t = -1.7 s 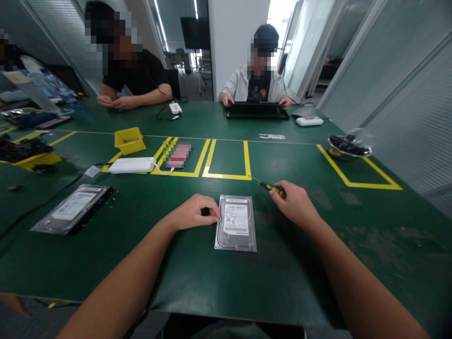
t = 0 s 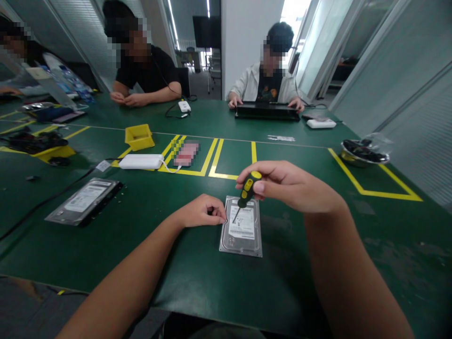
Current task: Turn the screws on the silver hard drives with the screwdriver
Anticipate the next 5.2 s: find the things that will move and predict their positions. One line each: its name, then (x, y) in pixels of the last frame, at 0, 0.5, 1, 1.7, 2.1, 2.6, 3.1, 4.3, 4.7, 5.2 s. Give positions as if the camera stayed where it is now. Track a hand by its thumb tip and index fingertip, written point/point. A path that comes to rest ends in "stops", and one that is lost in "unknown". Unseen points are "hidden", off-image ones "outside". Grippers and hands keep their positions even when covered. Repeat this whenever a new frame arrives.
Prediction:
black and yellow screwdriver: (245, 196) (231, 199) (229, 197) (232, 199) (230, 203) (227, 204) stops
right hand: (250, 187)/(238, 185) (232, 194)/(225, 189) (230, 192)/(224, 188) (238, 195)/(228, 188) (230, 196)/(224, 192) (231, 199)/(220, 194) (234, 194)/(222, 192) (231, 193)/(226, 191) (234, 196)/(224, 193) (230, 198)/(224, 195)

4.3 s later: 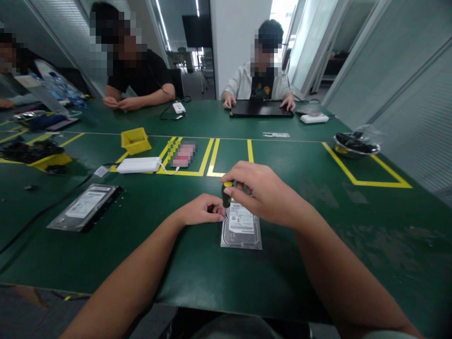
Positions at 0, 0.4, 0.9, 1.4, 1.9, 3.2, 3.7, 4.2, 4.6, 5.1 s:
right hand: (228, 189)/(223, 187) (230, 191)/(221, 189) (227, 194)/(221, 191) (228, 193)/(220, 193) (233, 190)/(219, 195) (230, 193)/(219, 194) (228, 194)/(225, 197) (230, 193)/(220, 195) (229, 195)/(226, 200) (231, 193)/(218, 195)

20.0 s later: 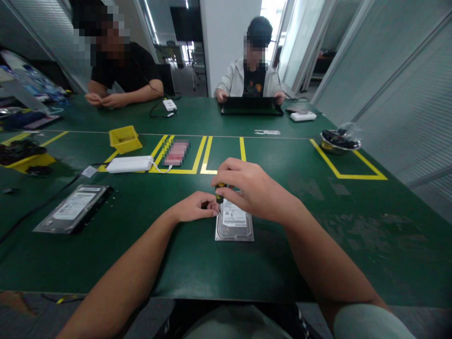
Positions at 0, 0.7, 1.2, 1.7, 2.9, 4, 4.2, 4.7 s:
black and yellow screwdriver: (220, 197) (218, 197) (218, 196) (219, 196) (278, 172) (273, 185) stops
right hand: (220, 189)/(214, 190) (220, 189)/(216, 196) (224, 188)/(211, 188) (223, 190)/(214, 188) (274, 179)/(284, 176) (275, 189)/(277, 185) (278, 188)/(282, 183) (328, 199)/(329, 200)

